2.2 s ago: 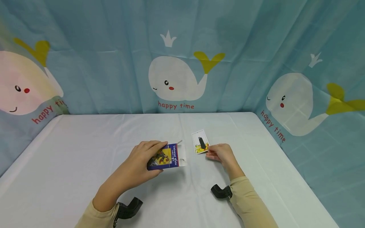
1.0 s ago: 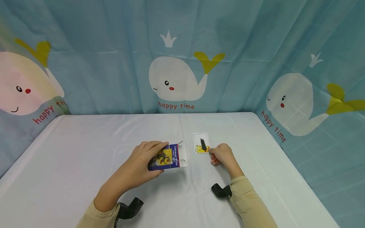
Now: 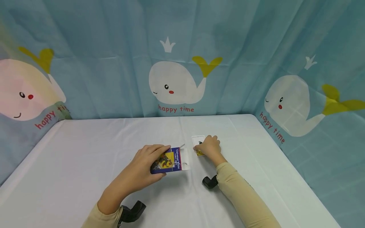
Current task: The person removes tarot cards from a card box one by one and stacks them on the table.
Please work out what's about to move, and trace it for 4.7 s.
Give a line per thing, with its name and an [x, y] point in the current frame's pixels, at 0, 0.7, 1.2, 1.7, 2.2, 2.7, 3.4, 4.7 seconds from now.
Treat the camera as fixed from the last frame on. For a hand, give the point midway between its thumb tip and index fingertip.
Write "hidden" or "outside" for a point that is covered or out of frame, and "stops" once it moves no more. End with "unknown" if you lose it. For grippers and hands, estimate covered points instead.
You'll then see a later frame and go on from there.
right hand: [198, 146] [201, 138] [193, 148] [187, 158] [183, 160] [183, 162] [189, 157] [196, 154]

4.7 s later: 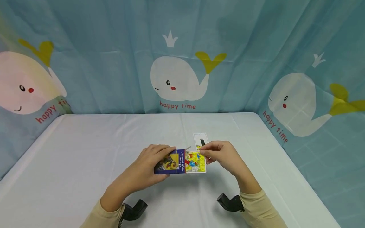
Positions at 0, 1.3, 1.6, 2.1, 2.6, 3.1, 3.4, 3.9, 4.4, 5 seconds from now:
yellow tarot card with children and cups: [193, 162] [197, 161] [198, 163] [199, 164] [201, 160] [206, 138] [206, 137] [203, 141] stops
right hand: [197, 152] [207, 155] [209, 157] [211, 160] [215, 161] [216, 146] [212, 146] [206, 148] [206, 150] [207, 152]

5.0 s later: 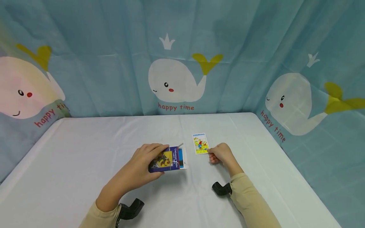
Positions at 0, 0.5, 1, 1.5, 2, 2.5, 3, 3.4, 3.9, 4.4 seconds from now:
blue tarot card with silhouette and cups: [181, 158] [181, 158] [182, 159] [182, 159] [182, 159] [182, 159] [184, 160] [186, 161] [187, 163] [190, 161]
right hand: [206, 153] [205, 155] [205, 155] [206, 151] [199, 147] [193, 148] [188, 152] [185, 155] [183, 157] [190, 154]

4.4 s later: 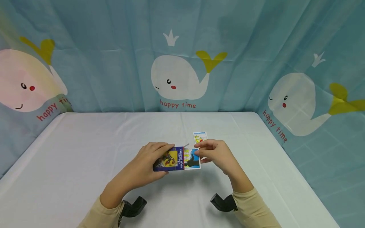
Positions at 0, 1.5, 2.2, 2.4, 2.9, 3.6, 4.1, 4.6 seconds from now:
blue tarot card with silhouette and cups: [191, 159] [198, 159] [202, 157] [204, 147] [208, 136] [205, 136] [203, 138] [203, 140]
right hand: [191, 152] [206, 152] [211, 152] [216, 147] [217, 143] [210, 145] [208, 147] [206, 148]

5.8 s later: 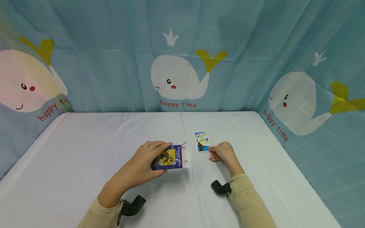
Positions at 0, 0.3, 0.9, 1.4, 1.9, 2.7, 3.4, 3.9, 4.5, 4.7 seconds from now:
right hand: [208, 151] [207, 151] [207, 152] [210, 144] [200, 144] [186, 153] [182, 155] [182, 156] [187, 153] [188, 152]

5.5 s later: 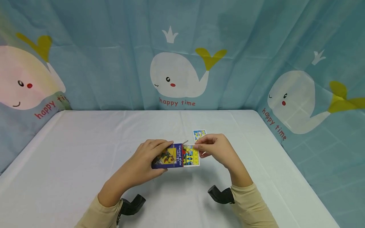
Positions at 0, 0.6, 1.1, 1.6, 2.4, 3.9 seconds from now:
blue tarot card with moon and red-cloaked figure: [190, 156] [192, 154] [196, 154] [197, 155] [199, 158] [205, 129]
right hand: [191, 148] [200, 146] [204, 146] [208, 148] [212, 155] [209, 138]

